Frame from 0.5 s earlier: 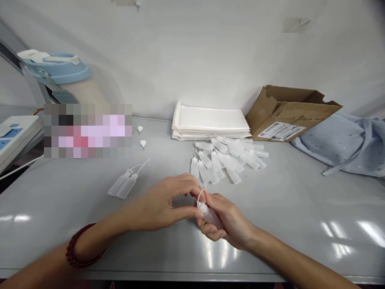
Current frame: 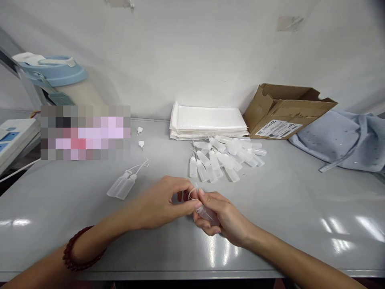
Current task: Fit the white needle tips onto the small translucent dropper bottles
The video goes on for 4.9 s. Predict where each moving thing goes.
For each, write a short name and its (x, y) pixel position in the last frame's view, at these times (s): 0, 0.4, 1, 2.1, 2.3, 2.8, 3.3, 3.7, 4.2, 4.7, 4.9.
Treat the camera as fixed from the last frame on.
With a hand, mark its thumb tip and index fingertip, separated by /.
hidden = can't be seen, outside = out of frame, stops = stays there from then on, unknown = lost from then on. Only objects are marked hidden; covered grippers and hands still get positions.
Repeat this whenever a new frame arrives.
translucent dropper bottle with white tip: (207, 214) (208, 208) (207, 210) (199, 186) (201, 188) (206, 182) (205, 179) (206, 184) (204, 186) (223, 153) (226, 156)
left hand: (199, 202)/(192, 209) (203, 202)/(204, 199) (202, 201)/(197, 202) (194, 179)/(188, 187) (195, 182)/(189, 189) (194, 180)/(190, 192) (195, 184)/(193, 187) (196, 190)/(192, 199) (195, 193)/(192, 194) (144, 144)/(148, 139) (144, 147)/(148, 145)
right hand: (198, 187)/(197, 212) (202, 180)/(196, 210) (205, 180)/(198, 217) (203, 182)/(202, 191) (204, 179)/(206, 195) (209, 187)/(203, 180) (210, 177)/(203, 174) (209, 185)/(203, 182) (206, 177)/(207, 189) (229, 164)/(225, 152) (228, 162)/(223, 150)

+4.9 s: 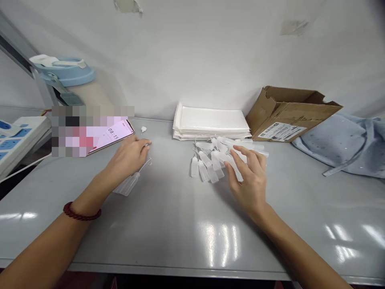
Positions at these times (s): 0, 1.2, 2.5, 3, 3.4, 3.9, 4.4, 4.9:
translucent dropper bottle with tethered cap: (130, 185) (130, 186) (204, 187) (205, 190) (204, 196) (208, 204) (212, 199) (209, 201)
white needle tip: (148, 145) (130, 140) (192, 179) (197, 185) (197, 190) (196, 193) (201, 186) (200, 192)
left hand: (148, 146)/(151, 144) (143, 138)/(144, 136) (197, 180)/(196, 180) (202, 183)/(201, 185) (204, 189)/(202, 192) (201, 190)/(202, 190) (202, 200)/(192, 211) (202, 192)/(201, 190)
right hand: (230, 163)/(225, 150) (130, 193)/(143, 179) (204, 191)/(197, 186) (206, 186)/(201, 195) (202, 190)/(202, 199) (198, 187)/(200, 196) (204, 184)/(204, 193) (204, 191)/(203, 199)

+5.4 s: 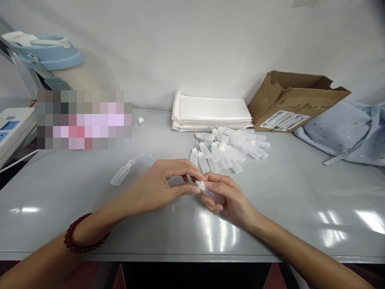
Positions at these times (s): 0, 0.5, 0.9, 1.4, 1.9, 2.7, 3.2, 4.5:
translucent dropper bottle with tethered cap: (212, 194) (215, 195) (214, 195) (208, 195) (207, 174) (207, 175) (204, 175) hidden
white needle tip: (202, 185) (203, 186) (203, 188) (202, 189) (192, 173) (194, 173) (192, 173) hidden
left hand: (201, 188)/(206, 186) (202, 189)/(206, 186) (205, 191)/(201, 190) (204, 189)/(199, 197) (196, 166)/(187, 187) (197, 169)/(195, 179) (197, 174)/(196, 178) (182, 161)/(186, 162)
right hand: (204, 181)/(206, 191) (206, 179)/(206, 190) (206, 177)/(207, 187) (206, 176)/(202, 183) (210, 178)/(204, 170) (208, 180)/(202, 173) (210, 169)/(217, 186) (198, 228)/(196, 238)

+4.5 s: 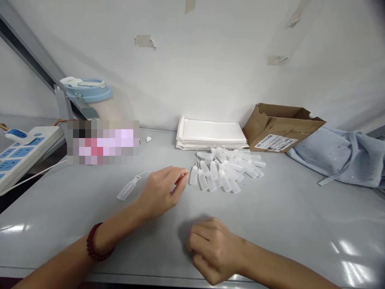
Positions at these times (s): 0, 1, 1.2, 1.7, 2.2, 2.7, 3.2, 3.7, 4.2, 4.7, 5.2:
translucent dropper bottle with tethered cap: (128, 189) (128, 189) (128, 189) (128, 189) (130, 191) (211, 191) (204, 191) (200, 197) (211, 204) (213, 202) (214, 206)
white needle tip: (149, 139) hidden hidden (141, 142) (143, 146) (184, 173) (197, 178) (197, 187) (200, 191) (204, 191) (209, 194)
left hand: (185, 177)/(188, 179) (162, 142)/(160, 136) unknown
right hand: (199, 247)/(196, 257) (197, 240)/(195, 251) (184, 222)/(178, 226) (103, 203)/(136, 180) (123, 203)/(130, 185) (209, 200)/(204, 182) (213, 203)/(198, 195) (216, 206)/(196, 202) (211, 217)/(202, 201) (214, 197)/(207, 196) (211, 196)/(211, 201)

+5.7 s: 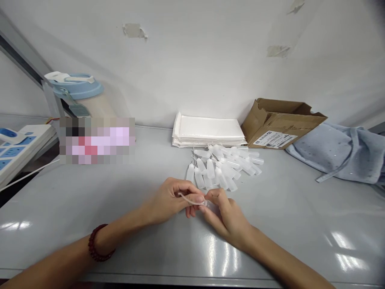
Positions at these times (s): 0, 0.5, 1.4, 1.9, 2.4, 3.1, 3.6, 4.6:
translucent dropper bottle with tethered cap: (210, 206) (207, 206) (213, 210) (211, 194) (207, 195) (213, 194) (214, 186) (222, 189)
white needle tip: (203, 200) (202, 199) (204, 204) (198, 189) (197, 194) (198, 194) (199, 185) (207, 188)
left hand: (204, 198)/(203, 205) (204, 198)/(202, 205) (203, 205)/(209, 204) (200, 189)/(196, 198) (195, 199)/(200, 198) (197, 198)/(198, 198) (193, 188)/(197, 184) (196, 187)/(195, 189)
right hand: (201, 207)/(205, 203) (206, 196)/(208, 213) (207, 190)/(212, 212) (210, 199)/(207, 195) (213, 189)/(209, 201) (216, 198)/(208, 190) (220, 184)/(212, 184) (226, 191)/(217, 186)

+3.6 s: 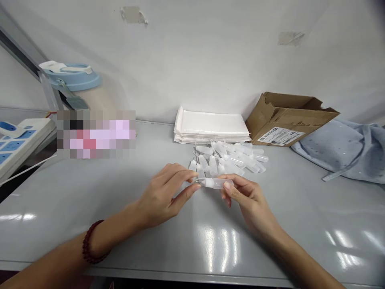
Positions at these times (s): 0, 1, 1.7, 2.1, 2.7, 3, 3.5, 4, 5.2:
translucent dropper bottle with tethered cap: (218, 184) (226, 187) (226, 189) (224, 191) (223, 188) (222, 191) (216, 189) (178, 156) (184, 161)
white needle tip: (202, 182) (210, 186) (210, 187) (208, 190) (208, 187) (207, 190) (202, 186) (172, 160) (180, 166)
translucent dropper bottle with white tip: hidden hidden hidden hidden hidden hidden hidden (226, 174) (213, 186)
left hand: (196, 185)/(199, 181) (198, 185)/(198, 186) (194, 188)/(198, 189) (193, 189)/(200, 192) (191, 187)/(195, 192) (191, 191)/(194, 198) (188, 185)/(192, 190) (168, 164)/(165, 170) (187, 184)/(191, 182)
right hand: (224, 182)/(215, 182) (230, 189)/(221, 183) (227, 191)/(221, 187) (223, 195)/(217, 189) (223, 195)/(220, 186) (221, 195)/(216, 189) (214, 195)/(209, 186) (225, 177)/(226, 170) (220, 195)/(211, 181)

